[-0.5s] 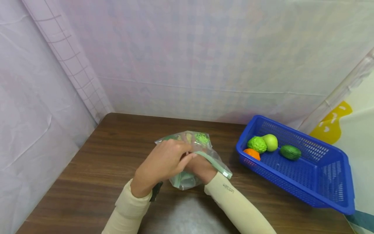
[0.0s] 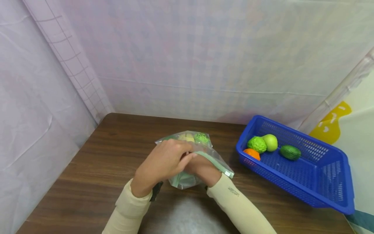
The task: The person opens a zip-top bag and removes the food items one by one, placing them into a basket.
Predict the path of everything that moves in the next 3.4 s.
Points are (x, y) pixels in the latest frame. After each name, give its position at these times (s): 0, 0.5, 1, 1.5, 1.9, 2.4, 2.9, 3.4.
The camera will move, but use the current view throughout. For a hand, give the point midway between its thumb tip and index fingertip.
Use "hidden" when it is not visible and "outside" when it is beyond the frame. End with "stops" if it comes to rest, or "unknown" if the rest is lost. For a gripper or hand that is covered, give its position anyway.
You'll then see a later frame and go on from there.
light green chayote: hidden hidden (185, 166) (184, 170) (186, 173) (191, 177) (202, 175) (223, 161)

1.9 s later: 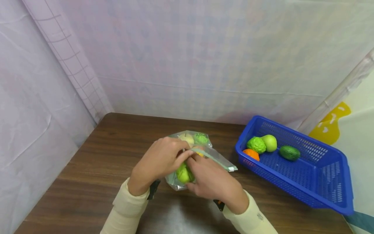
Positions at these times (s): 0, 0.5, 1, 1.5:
light green chayote: (185, 174) (190, 178) (201, 175) (222, 162)
right hand: (183, 172) (186, 175) (198, 175) (222, 165)

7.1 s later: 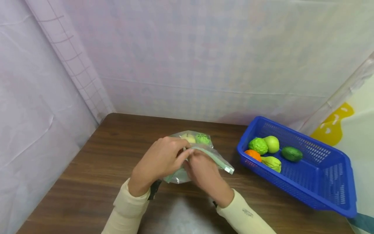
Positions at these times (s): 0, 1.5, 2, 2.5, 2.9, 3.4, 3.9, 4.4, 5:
wrinkled red-orange fruit: hidden hidden hidden hidden (190, 165) (191, 168) (194, 175) (214, 170) (263, 150)
right hand: (185, 159) (192, 165) (191, 164) (192, 165) (191, 168) (190, 169) (188, 174) (203, 169) (253, 152)

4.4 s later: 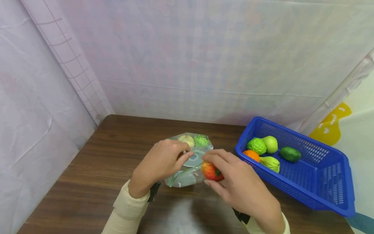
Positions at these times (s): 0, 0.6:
wrinkled red-orange fruit: (212, 171) (261, 151)
right hand: (201, 170) (251, 152)

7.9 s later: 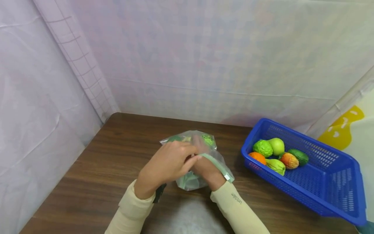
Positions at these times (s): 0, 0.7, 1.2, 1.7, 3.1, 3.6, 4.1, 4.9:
pale yellow pear: (190, 140) hidden hidden hidden (191, 167) (193, 169) (196, 173) (211, 178)

